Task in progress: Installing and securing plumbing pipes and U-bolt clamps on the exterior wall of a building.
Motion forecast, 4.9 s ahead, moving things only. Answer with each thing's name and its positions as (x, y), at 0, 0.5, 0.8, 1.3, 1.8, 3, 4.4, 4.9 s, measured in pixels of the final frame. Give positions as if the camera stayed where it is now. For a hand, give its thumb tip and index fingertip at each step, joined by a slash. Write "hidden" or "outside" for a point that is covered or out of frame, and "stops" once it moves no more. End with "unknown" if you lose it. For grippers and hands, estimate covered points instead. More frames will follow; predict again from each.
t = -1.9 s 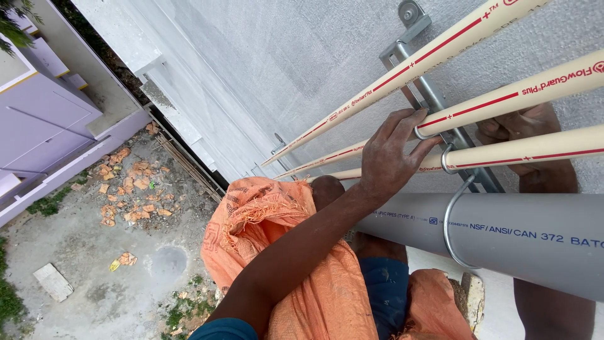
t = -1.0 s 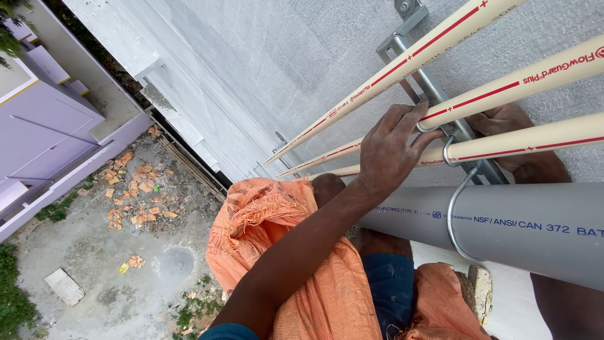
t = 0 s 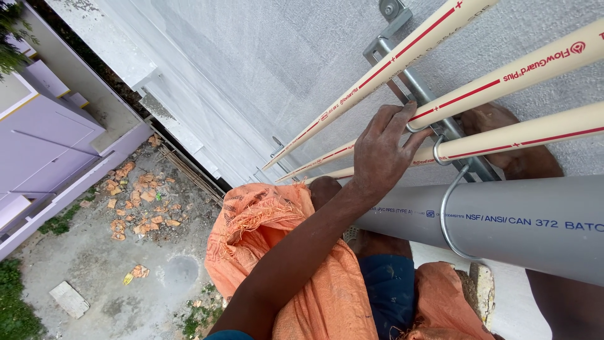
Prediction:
right hand: (474, 123)/(456, 116) (499, 138)/(452, 112) (455, 139)/(448, 122) (456, 113)/(445, 118) (469, 110)/(450, 115) (450, 156)/(437, 122) (506, 129)/(499, 126) (476, 130)/(464, 115)

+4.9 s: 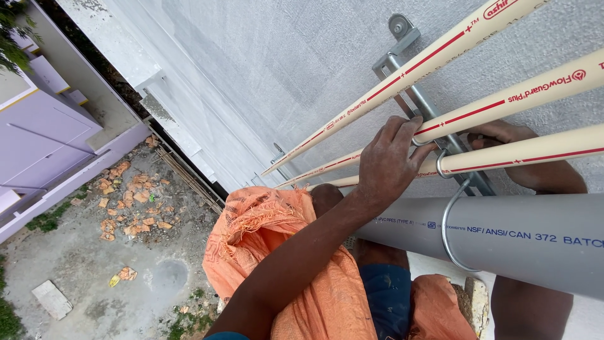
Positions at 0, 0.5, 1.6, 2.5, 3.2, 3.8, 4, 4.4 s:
right hand: (474, 149)/(463, 134) (474, 114)/(469, 119) (449, 107)/(448, 108) (452, 106)/(440, 104) (439, 104)/(424, 108) (445, 109)/(424, 110) (445, 106)/(426, 112) (441, 113)/(426, 107)

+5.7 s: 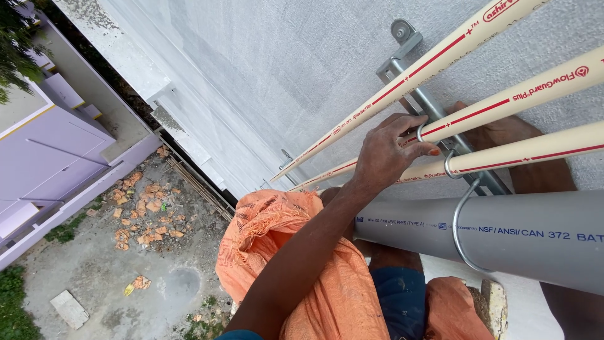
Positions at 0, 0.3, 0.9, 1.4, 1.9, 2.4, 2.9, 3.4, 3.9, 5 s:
right hand: (466, 107)/(444, 115) (478, 108)/(460, 121) (477, 106)/(449, 105) (481, 118)/(457, 112) (492, 125)/(464, 120) (483, 120)/(447, 116) (476, 107)/(439, 108) (473, 107)/(440, 101) (468, 104)/(435, 105) (438, 106)/(430, 100)

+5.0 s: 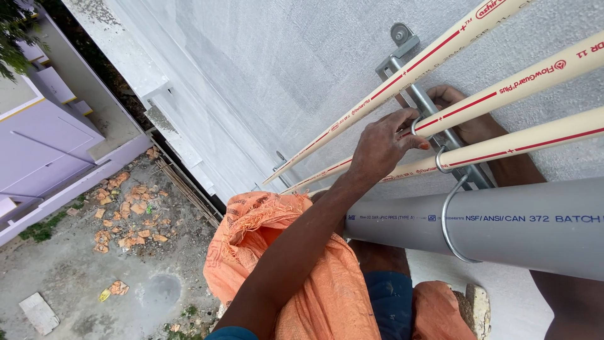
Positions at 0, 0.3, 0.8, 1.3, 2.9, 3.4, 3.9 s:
left hand: (429, 148)/(416, 119) (430, 147)/(417, 120) (433, 148)/(418, 121) (436, 145)/(415, 120) (480, 118)/(467, 105) (491, 127)/(480, 107) (486, 120)/(478, 103)
right hand: (434, 108)/(426, 104) (429, 123)/(423, 111) (431, 112)/(427, 112) (430, 114)/(423, 105) unknown

